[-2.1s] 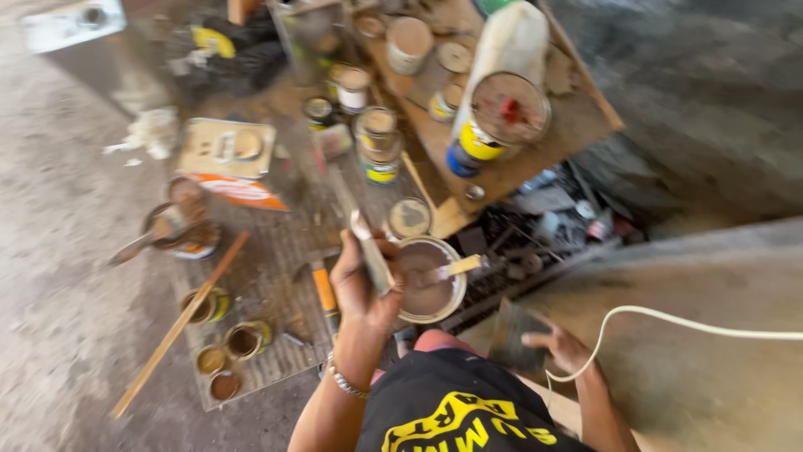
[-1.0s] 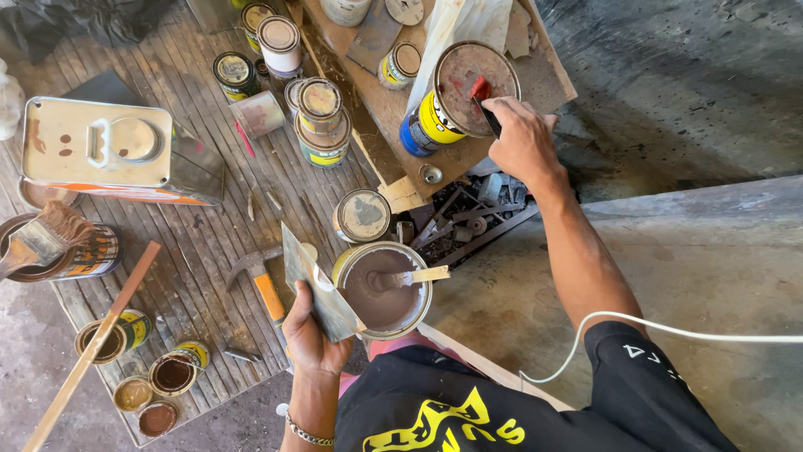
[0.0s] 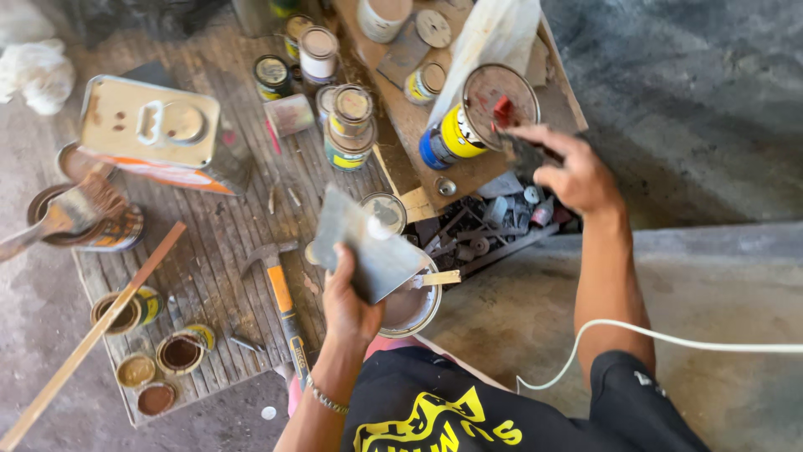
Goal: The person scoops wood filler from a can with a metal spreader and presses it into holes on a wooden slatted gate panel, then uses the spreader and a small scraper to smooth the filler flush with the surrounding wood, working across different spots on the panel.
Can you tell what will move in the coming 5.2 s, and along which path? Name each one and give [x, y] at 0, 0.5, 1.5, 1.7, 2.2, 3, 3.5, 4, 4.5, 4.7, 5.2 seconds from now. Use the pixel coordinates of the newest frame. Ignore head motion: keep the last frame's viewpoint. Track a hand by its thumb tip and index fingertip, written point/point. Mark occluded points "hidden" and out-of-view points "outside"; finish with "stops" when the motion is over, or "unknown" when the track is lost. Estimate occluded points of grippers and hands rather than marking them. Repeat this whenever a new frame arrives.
square metal spreader plate: [366, 246] [325, 247] outside outside outside [159, 435] [173, 393] [175, 399] [180, 399] stops
metal scraper with black grip: [529, 153] [406, 260] [294, 364] [281, 370] [283, 366] [293, 334] [296, 360] [279, 381] [269, 384] [272, 386] [284, 370]
thin tint stick: hidden hidden [196, 341] [203, 341] [205, 342] [215, 330] [199, 366] [176, 391] [168, 393] [171, 397] [187, 360]
left hand: [339, 246]/[346, 233] [304, 254]/[303, 236] outside outside outside [134, 443]/[149, 425] [147, 395]/[168, 371] [145, 405]/[169, 380] [147, 402]/[170, 377] stops
right hand: [544, 177]/[515, 136] [405, 262]/[385, 262] [251, 331]/[250, 336] [218, 330]/[235, 327] [227, 331]/[239, 322] [242, 319]/[252, 309] [240, 351]/[250, 343] [221, 371]/[227, 358] [215, 372]/[216, 360] [219, 373]/[218, 361] [229, 347]/[235, 337]

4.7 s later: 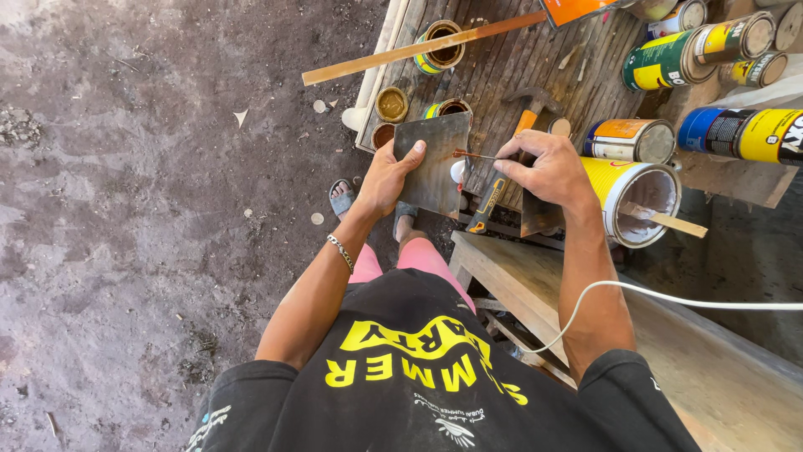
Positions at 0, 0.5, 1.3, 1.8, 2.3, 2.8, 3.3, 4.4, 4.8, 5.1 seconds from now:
square metal spreader plate: [432, 162] [423, 164] [342, 202] [222, 170] outside outside outside hidden hidden hidden
metal scraper with black grip: [540, 208] [540, 203] [473, 188] [509, 175] outside hidden hidden hidden hidden hidden
thin tint stick: [477, 156] [499, 139] [468, 124] hidden hidden hidden hidden hidden hidden hidden
left hand: [420, 143]/[427, 139] [413, 145]/[420, 142] [320, 191]/[330, 186] [183, 170]/[218, 158] outside outside outside unknown
right hand: [501, 167]/[503, 158] [514, 154]/[517, 150] [466, 124]/[460, 128] [529, 160]/[528, 143] outside outside outside unknown

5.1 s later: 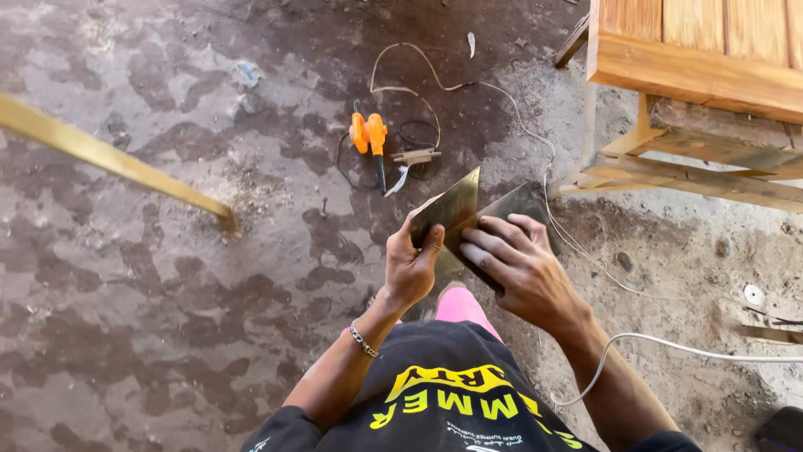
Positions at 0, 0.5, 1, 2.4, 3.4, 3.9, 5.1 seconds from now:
square metal spreader plate: [447, 213] [454, 37] outside outside outside outside outside
metal scraper with black grip: [504, 230] [528, 45] outside outside outside outside outside
left hand: [439, 227]/[440, 208] [435, 33]/[421, 23] outside outside outside outside outside
right hand: [481, 268]/[465, 243] [525, 64]/[522, 37] outside outside outside outside outside

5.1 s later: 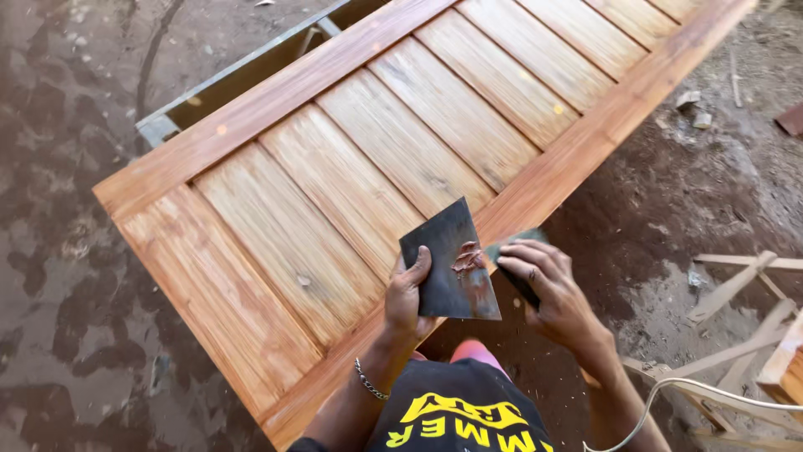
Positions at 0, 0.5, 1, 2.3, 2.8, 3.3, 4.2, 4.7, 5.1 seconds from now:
square metal spreader plate: [449, 262] [397, 238] [411, 243] [350, 226] [372, 223] [364, 230] [352, 224] [367, 225] [367, 225]
metal scraper with black grip: [518, 257] [453, 242] [465, 188] [427, 195] [431, 157] [414, 205] [449, 215] [421, 173] [420, 199]
left hand: [423, 247]/[433, 232] [391, 262]/[381, 239] [383, 245]/[379, 230] [343, 243]/[326, 224] [350, 233]/[342, 222] [346, 241]/[338, 230] [333, 238]/[321, 228] [358, 231]/[349, 223] [345, 239]/[334, 227]
right hand: [510, 286]/[503, 255] [460, 289]/[427, 273] [477, 214]/[451, 204] [449, 226]/[411, 231] [438, 182]/[416, 178] [429, 211]/[416, 210] [443, 207]/[435, 205] [440, 205]/[410, 205] [432, 202]/[414, 197]

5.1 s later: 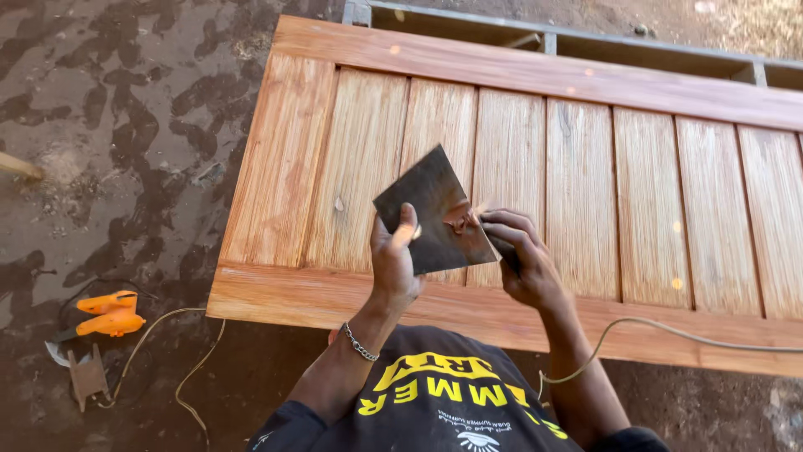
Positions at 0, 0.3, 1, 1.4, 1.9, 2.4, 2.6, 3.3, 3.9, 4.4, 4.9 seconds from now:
square metal spreader plate: [434, 213] [422, 206] [451, 257] [440, 237] [445, 223] [419, 224] [420, 223] [441, 247] [437, 280] [368, 187] [336, 138]
metal scraper with black grip: [493, 234] [534, 234] [568, 212] [516, 255] [490, 221] [524, 236] [516, 246] [537, 261] [505, 286] [401, 195] [345, 130]
left hand: [409, 207]/[410, 191] [397, 198]/[397, 183] [437, 231]/[452, 227] [423, 218]/[447, 221] [438, 230]/[447, 237] [394, 218]/[412, 216] [391, 218]/[395, 203] [416, 234]/[430, 220] [421, 254]/[440, 256] [359, 184]/[366, 183] [317, 126]/[326, 127]
right hand: [500, 245]/[489, 227] [540, 267]/[569, 224] [591, 206]/[594, 186] [521, 246]/[532, 235] [485, 228]/[482, 203] [525, 254]/[548, 233] [517, 264]/[537, 251] [547, 261]/[553, 240] [508, 278]/[516, 260] [397, 224]/[373, 194] [350, 154]/[337, 128]

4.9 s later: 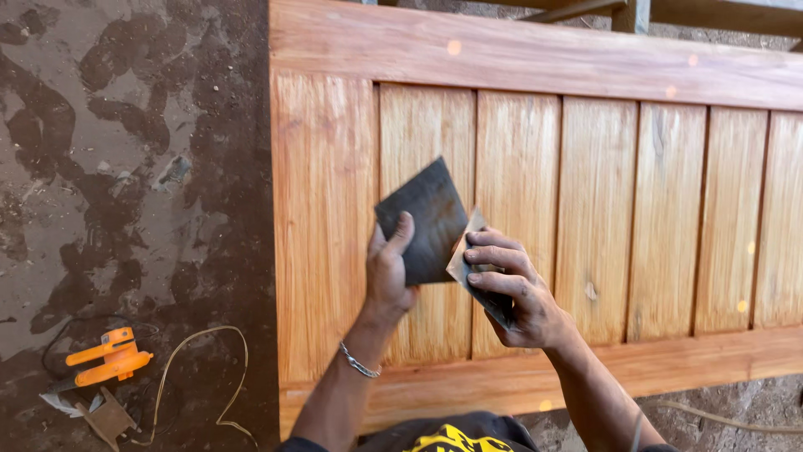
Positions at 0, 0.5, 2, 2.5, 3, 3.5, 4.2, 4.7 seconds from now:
square metal spreader plate: [423, 222] [395, 186] [321, 206] [317, 204] [316, 206] [315, 205] [357, 190] [491, 193]
metal scraper with black grip: [477, 261] [467, 178] [427, 74] [426, 93] [453, 49] [491, 73] [442, 98] [584, 190]
left hand: [398, 212]/[400, 197] [376, 171]/[383, 163] [307, 218]/[314, 211] [303, 213]/[310, 211] [302, 217]/[307, 210] [300, 214]/[301, 205] [336, 187]/[338, 179] [475, 178]/[480, 171]
right hand: [481, 287]/[480, 278] [468, 225]/[437, 201] [454, 81]/[416, 72] [446, 92]/[418, 92] [479, 59]/[447, 47] [517, 78]/[483, 68] [469, 107]/[431, 90] [568, 227]/[559, 200]

